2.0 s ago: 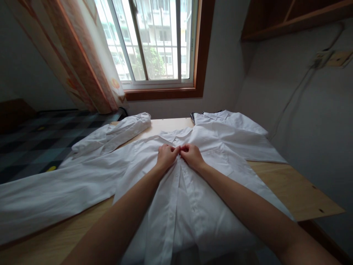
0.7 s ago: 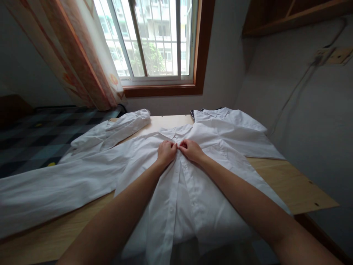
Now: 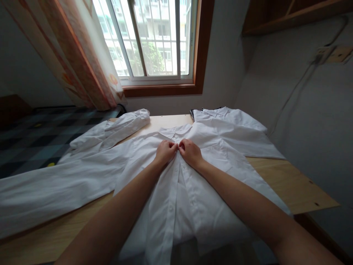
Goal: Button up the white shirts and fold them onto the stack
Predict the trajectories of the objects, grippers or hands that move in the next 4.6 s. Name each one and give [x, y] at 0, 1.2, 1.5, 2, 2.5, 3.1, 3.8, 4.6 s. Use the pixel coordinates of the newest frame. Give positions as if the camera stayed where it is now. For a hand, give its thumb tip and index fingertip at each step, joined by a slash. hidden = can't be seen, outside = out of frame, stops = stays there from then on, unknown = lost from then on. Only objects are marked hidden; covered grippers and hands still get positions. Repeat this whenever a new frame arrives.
left hand: [176, 145]/[176, 150] [175, 147]/[175, 149] [175, 147]/[175, 150] [176, 146]/[176, 149] [176, 146]/[175, 147] [176, 148]/[175, 148] [177, 148]/[180, 143] [173, 146]/[174, 141]

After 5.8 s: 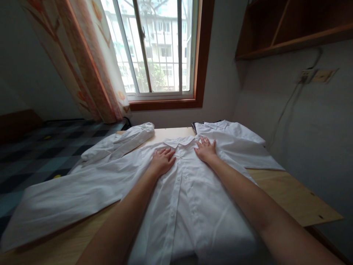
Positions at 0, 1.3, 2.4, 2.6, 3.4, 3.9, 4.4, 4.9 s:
white long-sleeved button-up shirt: [182, 178] [181, 177] [180, 182] [182, 182] [190, 176] stops
left hand: [175, 157]/[175, 152] [168, 155]/[170, 152] [178, 180]/[177, 180] [179, 180]/[177, 182] [193, 174]/[184, 180] [191, 175]/[185, 182] stops
right hand: [195, 147]/[197, 141] [206, 144]/[205, 140] [182, 182]/[184, 181] [186, 183]/[190, 184] [191, 177]/[194, 178] [193, 178]/[194, 180] stops

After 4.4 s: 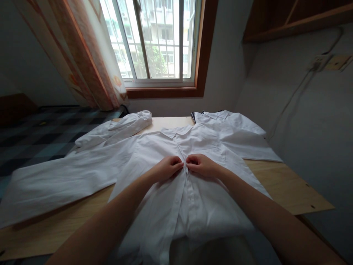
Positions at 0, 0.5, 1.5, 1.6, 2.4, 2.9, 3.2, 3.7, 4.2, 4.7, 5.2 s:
left hand: [185, 165]/[180, 170] [186, 165]/[180, 171] [186, 161]/[177, 172] [186, 161]/[178, 173] [183, 163]/[178, 172] [185, 163]/[178, 171] [183, 166]/[179, 171] [182, 166]/[177, 172] [185, 168]/[177, 171] [181, 156]/[185, 150] [182, 162]/[182, 152]
right hand: [187, 167]/[188, 169] [188, 166]/[187, 171] [184, 166]/[184, 170] [184, 166]/[184, 170] [184, 166]/[183, 169] [183, 162]/[186, 170] [183, 162]/[185, 168] [184, 162]/[186, 169] [184, 162]/[185, 169] [192, 153]/[194, 160] [195, 151]/[193, 154]

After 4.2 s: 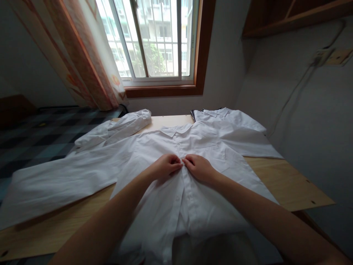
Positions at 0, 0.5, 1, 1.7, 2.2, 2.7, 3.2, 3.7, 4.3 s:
left hand: [185, 166]/[177, 170] [181, 155]/[185, 149] [182, 161]/[182, 150] [178, 162]/[175, 150] [171, 161]/[171, 147] [160, 180]/[169, 167] [147, 190]/[160, 177] [172, 151]/[169, 145] [157, 169]/[155, 158]
right hand: [184, 160]/[185, 167] [192, 151]/[194, 159] [195, 150]/[193, 153] [189, 154]/[186, 150] unknown

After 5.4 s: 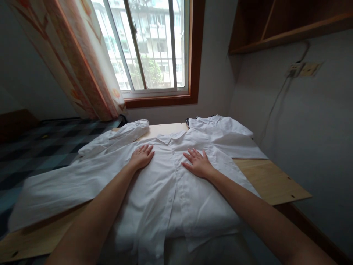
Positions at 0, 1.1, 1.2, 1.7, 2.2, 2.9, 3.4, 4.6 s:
white long-sleeved button-up shirt: [176, 169] [176, 169] [176, 169] [176, 170] [175, 172] [169, 147] [171, 149] [172, 149]
left hand: [154, 152]/[153, 146] [162, 145]/[156, 140] [161, 145]/[156, 141] [140, 143]/[141, 143] [139, 144]/[138, 145] [125, 111]/[124, 110] [155, 142]/[156, 132] [170, 164]/[168, 167]
right hand: [183, 162]/[184, 154] [183, 162]/[184, 153] [183, 162]/[184, 154] [194, 143]/[193, 137] [207, 132]/[206, 130] unknown

